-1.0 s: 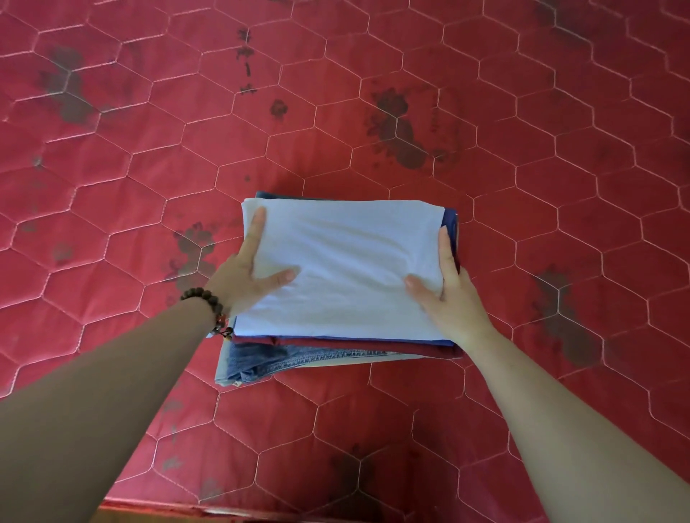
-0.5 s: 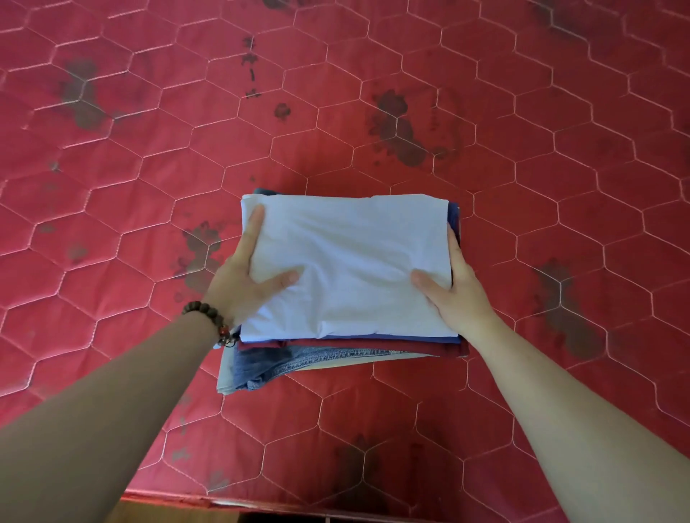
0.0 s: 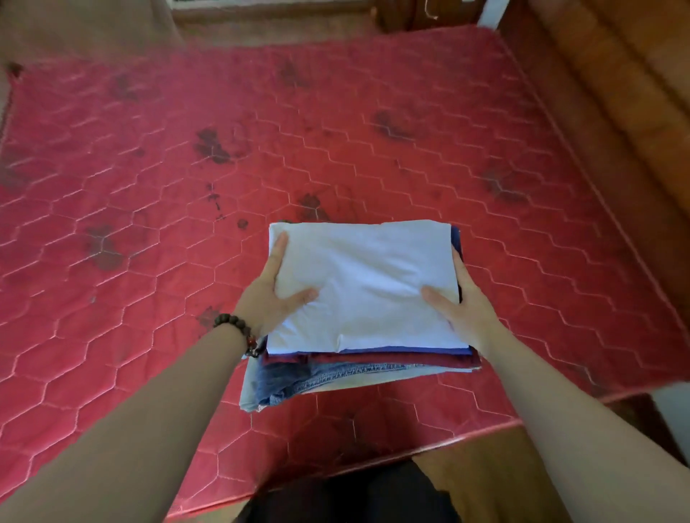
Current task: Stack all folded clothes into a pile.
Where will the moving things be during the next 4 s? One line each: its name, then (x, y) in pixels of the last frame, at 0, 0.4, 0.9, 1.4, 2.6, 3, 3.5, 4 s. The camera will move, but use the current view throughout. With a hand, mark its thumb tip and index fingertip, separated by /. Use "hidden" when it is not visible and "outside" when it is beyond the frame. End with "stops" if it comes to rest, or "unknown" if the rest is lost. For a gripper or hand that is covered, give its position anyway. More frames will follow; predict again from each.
stack of folded clothes with white top: (362, 298) (517, 356) outside outside (654, 321) stops
left hand: (322, 286)/(281, 228) (478, 317)/(441, 224) outside/(674, 303) outside (636, 328)/(605, 290) (645, 323)/(627, 294) (644, 329)/(609, 290) (632, 329)/(603, 292)
right hand: (421, 286)/(447, 239) (605, 368)/(675, 325) outside outside outside (651, 303)/(651, 277) (653, 309)/(664, 287) (654, 306)/(663, 286)

